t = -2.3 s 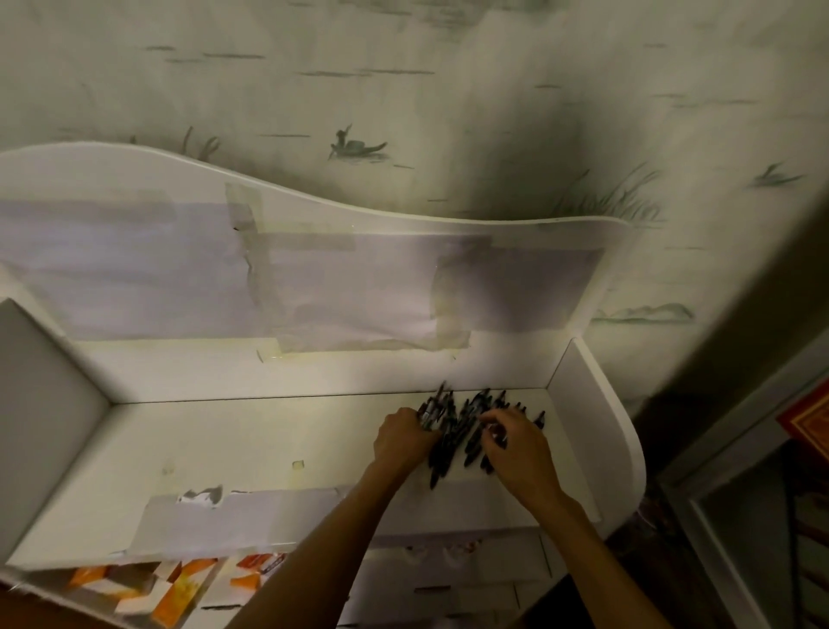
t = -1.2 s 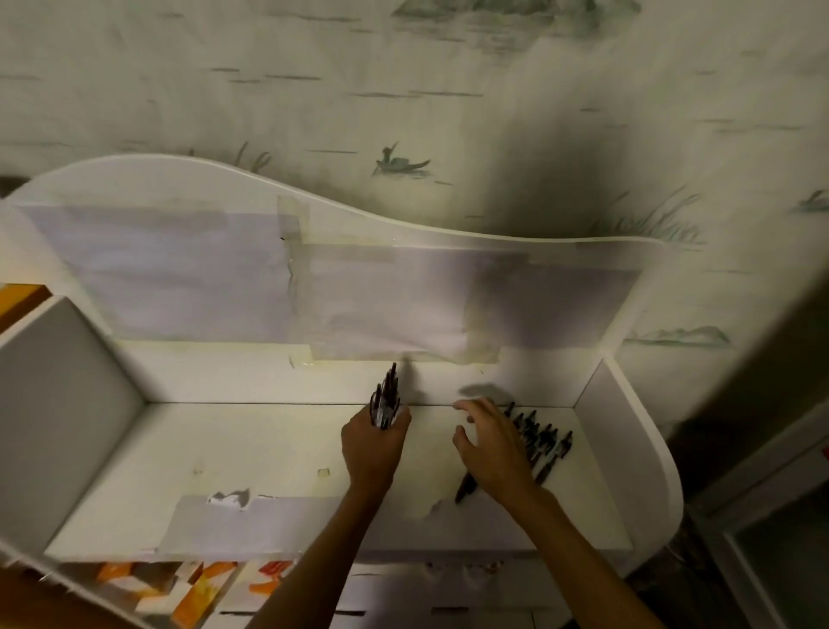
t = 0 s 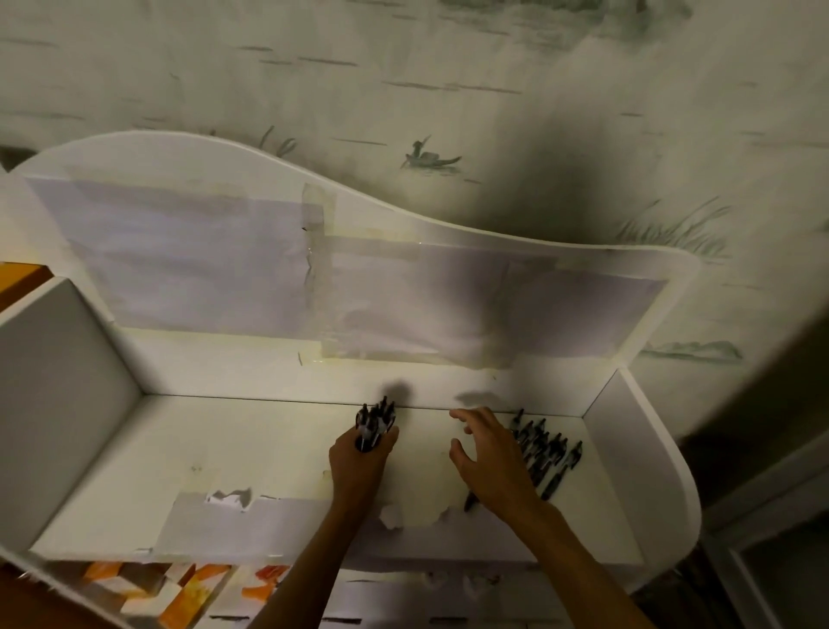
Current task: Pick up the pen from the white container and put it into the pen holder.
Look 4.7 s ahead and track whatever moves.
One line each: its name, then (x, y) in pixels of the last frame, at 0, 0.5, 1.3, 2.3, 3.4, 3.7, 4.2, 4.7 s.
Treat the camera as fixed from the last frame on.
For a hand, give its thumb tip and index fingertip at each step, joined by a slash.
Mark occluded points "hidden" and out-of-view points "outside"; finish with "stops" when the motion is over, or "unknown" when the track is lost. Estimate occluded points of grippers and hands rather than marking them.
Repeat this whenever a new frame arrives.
bunch of black pens: (373, 425) (333, 388) outside outside outside outside outside outside
left hand: (394, 429)/(389, 435) (353, 402)/(338, 429) outside outside outside outside outside outside
right hand: (453, 440)/(451, 411) (415, 418)/(415, 388) outside outside outside outside outside outside

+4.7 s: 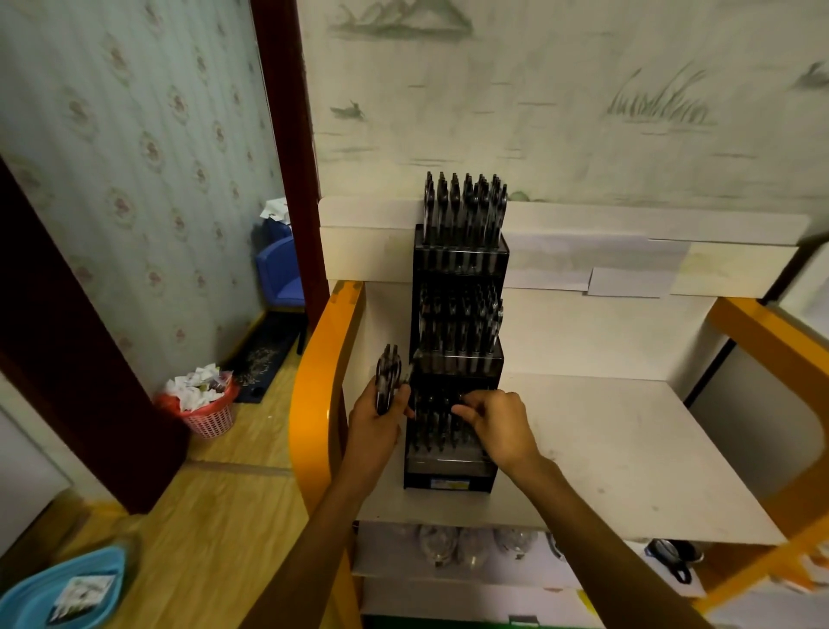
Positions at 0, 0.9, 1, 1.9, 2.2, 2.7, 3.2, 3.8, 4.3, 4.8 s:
bunch of black pens: (386, 380) (410, 387) (398, 382) (395, 380) (399, 385) (419, 390) (391, 385) (391, 390) (386, 394) (401, 402)
black pen: hidden (451, 391) (462, 394) (476, 417) (476, 426) hidden hidden hidden hidden hidden
black pen: hidden hidden hidden hidden (424, 377) (460, 387) (490, 386) (491, 403) (484, 422) hidden
black pen: hidden hidden hidden hidden hidden hidden hidden hidden (401, 379) (431, 390)
left hand: (404, 384)/(406, 379) (432, 395)/(433, 392) (416, 388)/(418, 382) (402, 393)/(410, 390) (413, 394)/(419, 388) (444, 407)/(446, 400) (402, 391)/(410, 396) (399, 396)/(412, 393) (393, 401)/(406, 399) (410, 406)/(428, 416)
right hand: (452, 406)/(463, 415) (467, 380)/(459, 382) (483, 373)/(479, 377) (473, 411)/(484, 428) (488, 425)/(480, 431) (475, 376)/(469, 377) (504, 368)/(500, 370) (491, 386)/(491, 388) (485, 409)/(492, 426) (440, 391)/(434, 384)

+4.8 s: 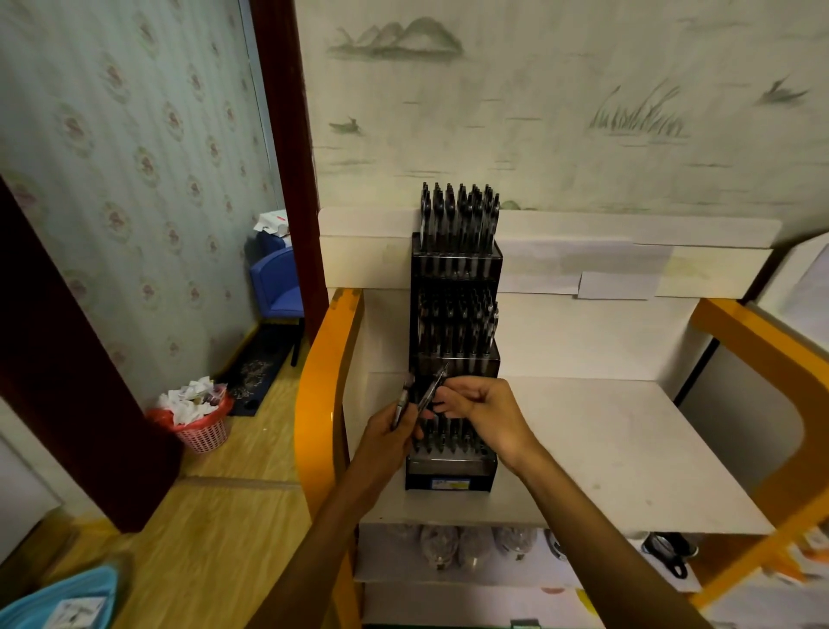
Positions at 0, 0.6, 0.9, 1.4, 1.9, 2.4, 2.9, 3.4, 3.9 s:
bunch of black pens: (403, 402) (380, 393) (380, 379) (388, 379) (409, 392) (450, 401) (435, 408) (437, 424) hidden
black pen: (431, 390) (432, 400) (423, 405) (420, 429) hidden hidden hidden hidden hidden
left hand: (411, 406)/(429, 416) (386, 404)/(384, 409) (381, 390)/(391, 395) (388, 391)/(397, 391) (410, 401)/(417, 403) (423, 410)/(419, 396) (415, 404)/(411, 381) (425, 394)/(424, 375) (586, 409)/(578, 378)
right hand: (440, 391)/(434, 385) (437, 391)/(438, 382) (429, 396)/(428, 387) (419, 416)/(419, 409) (432, 393)/(428, 387) (455, 382)/(455, 377) (440, 397)/(440, 394) (438, 422)/(443, 429) (596, 423)/(592, 400)

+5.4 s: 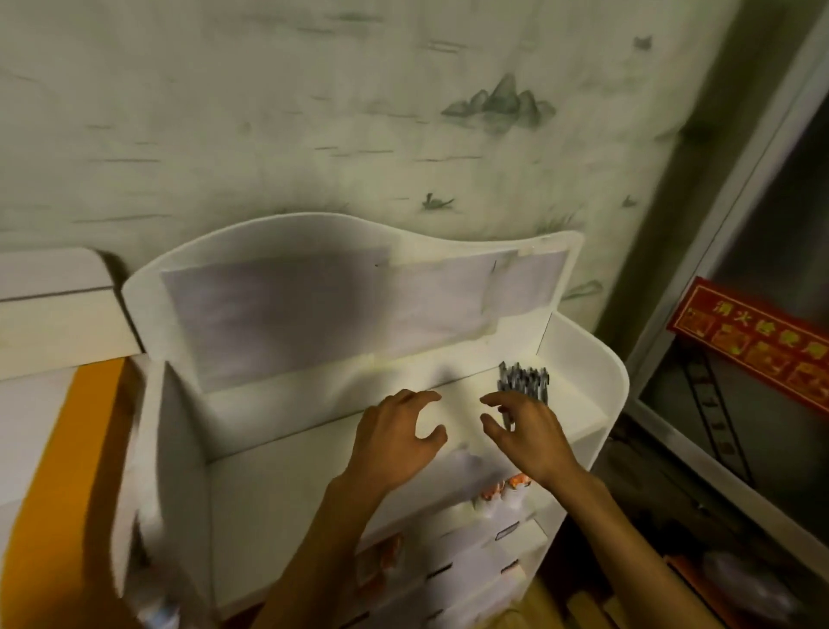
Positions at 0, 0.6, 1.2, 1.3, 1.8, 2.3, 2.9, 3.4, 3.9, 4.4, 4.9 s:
bunch of black pens: (512, 383) (512, 383) (512, 383) (511, 379) (515, 379) (514, 377) (481, 384) (467, 378) (467, 390) (441, 371) (230, 485)
left hand: (446, 424)/(440, 392) (518, 436)/(494, 396) (505, 400)/(488, 393) (512, 386)/(485, 385) (521, 386)/(497, 387) (520, 393)/(496, 388) (480, 401)/(475, 404) (473, 378)/(475, 387) (476, 397)/(477, 405) (447, 380)/(446, 395) (253, 501)/(247, 500)
right hand: (482, 415)/(479, 400) (539, 377)/(532, 366) (550, 363)/(544, 356) (550, 364)/(543, 356) (553, 364)/(546, 355) (560, 368)/(553, 361) (545, 366)/(536, 358) (522, 376)/(513, 369) (520, 371)/(510, 364) (469, 365)/(457, 360) (317, 427)/(297, 416)

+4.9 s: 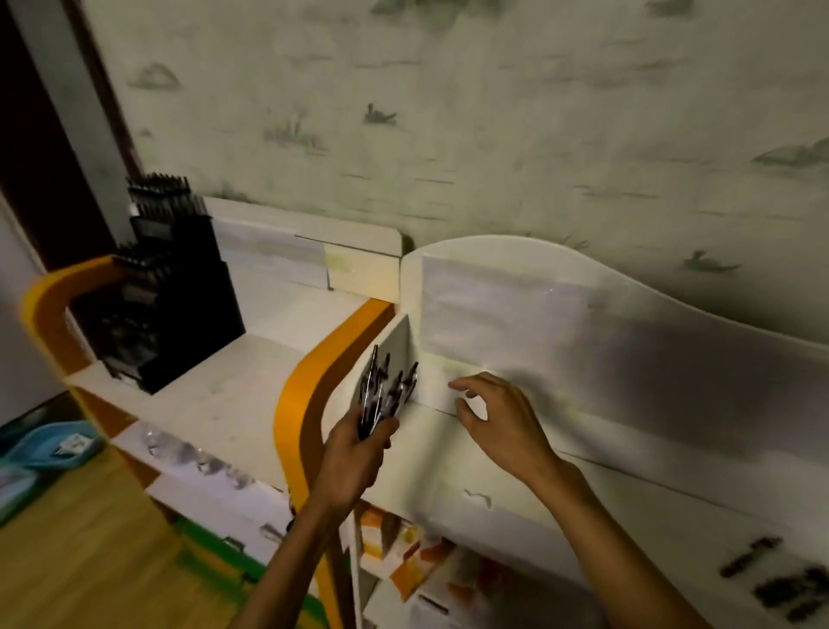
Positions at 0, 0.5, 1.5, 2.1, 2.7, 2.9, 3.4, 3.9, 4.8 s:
bunch of black pens: (382, 393) (139, 371) (75, 297) (80, 289) (82, 297) (76, 289) (70, 285) (70, 288) (83, 286)
black pen: hidden hidden hidden (98, 298) (95, 301) (100, 302) (114, 326) (122, 337) hidden
left hand: (392, 416)/(390, 414) (157, 394)/(155, 406) (85, 314)/(91, 313) (85, 305)/(93, 302) (82, 307)/(94, 306) (80, 300)/(89, 300) (70, 298)/(79, 305) (76, 302)/(75, 306) (81, 298)/(93, 305)
right hand: (456, 402)/(448, 385) (231, 380)/(229, 365) (158, 317)/(161, 309) (118, 304)/(125, 297) (100, 293)/(101, 294) (111, 291)/(113, 289) (113, 320)/(125, 316) (122, 332)/(125, 340) (100, 287)/(107, 284)

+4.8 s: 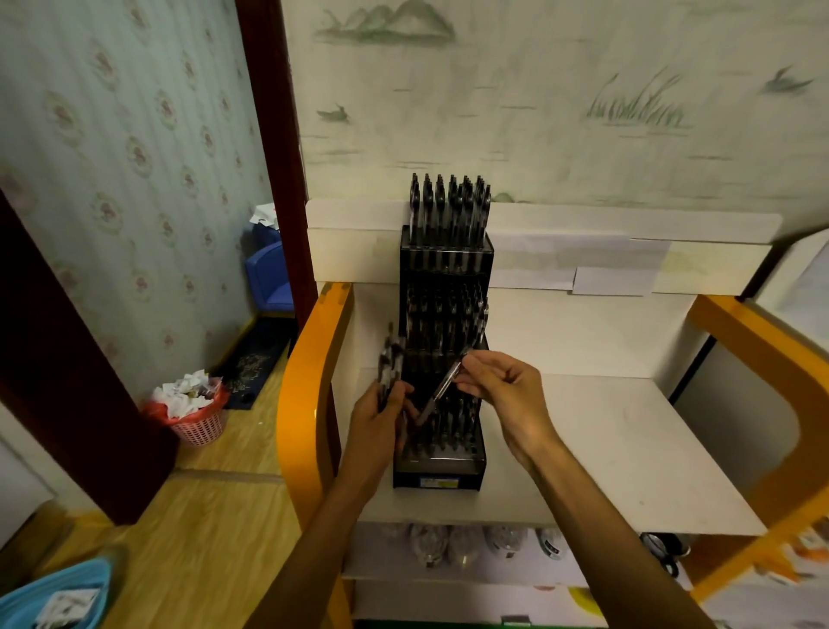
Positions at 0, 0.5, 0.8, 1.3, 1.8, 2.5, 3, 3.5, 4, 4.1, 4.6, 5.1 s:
bunch of black pens: (390, 367) (374, 373) (380, 376) (385, 378) (410, 380) (379, 379) (376, 384) (389, 387) (421, 392) (421, 392) (381, 376) (391, 377)
black pen: (446, 384) (454, 407) (451, 411) (451, 422) hidden hidden hidden hidden hidden hidden hidden hidden
black pen: hidden hidden hidden (407, 370) (439, 387) (473, 405) (466, 412) (460, 425) hidden hidden hidden hidden
black pen: hidden hidden hidden hidden hidden hidden (390, 369) (414, 369) (456, 379) (458, 380) (483, 396) (477, 417)
left hand: (399, 385)/(414, 392) (378, 393)/(395, 392) (384, 393)/(401, 392) (393, 393)/(407, 396) (420, 395)/(432, 405) (389, 391)/(401, 391) (385, 392)/(393, 383) (402, 396)/(413, 402) (430, 399)/(448, 404) (429, 398)/(446, 404) (390, 390)/(404, 403) (390, 390)/(403, 400)
right hand: (468, 361)/(461, 353) (459, 390)/(461, 378) (456, 396)/(456, 384) (450, 411)/(451, 410) (454, 375)/(445, 366) (470, 386)/(476, 381) (463, 397)/(469, 393) (455, 422)/(467, 426) (465, 375)/(459, 370) (468, 374)/(462, 371) (484, 387)/(486, 389) (475, 410)/(481, 415)

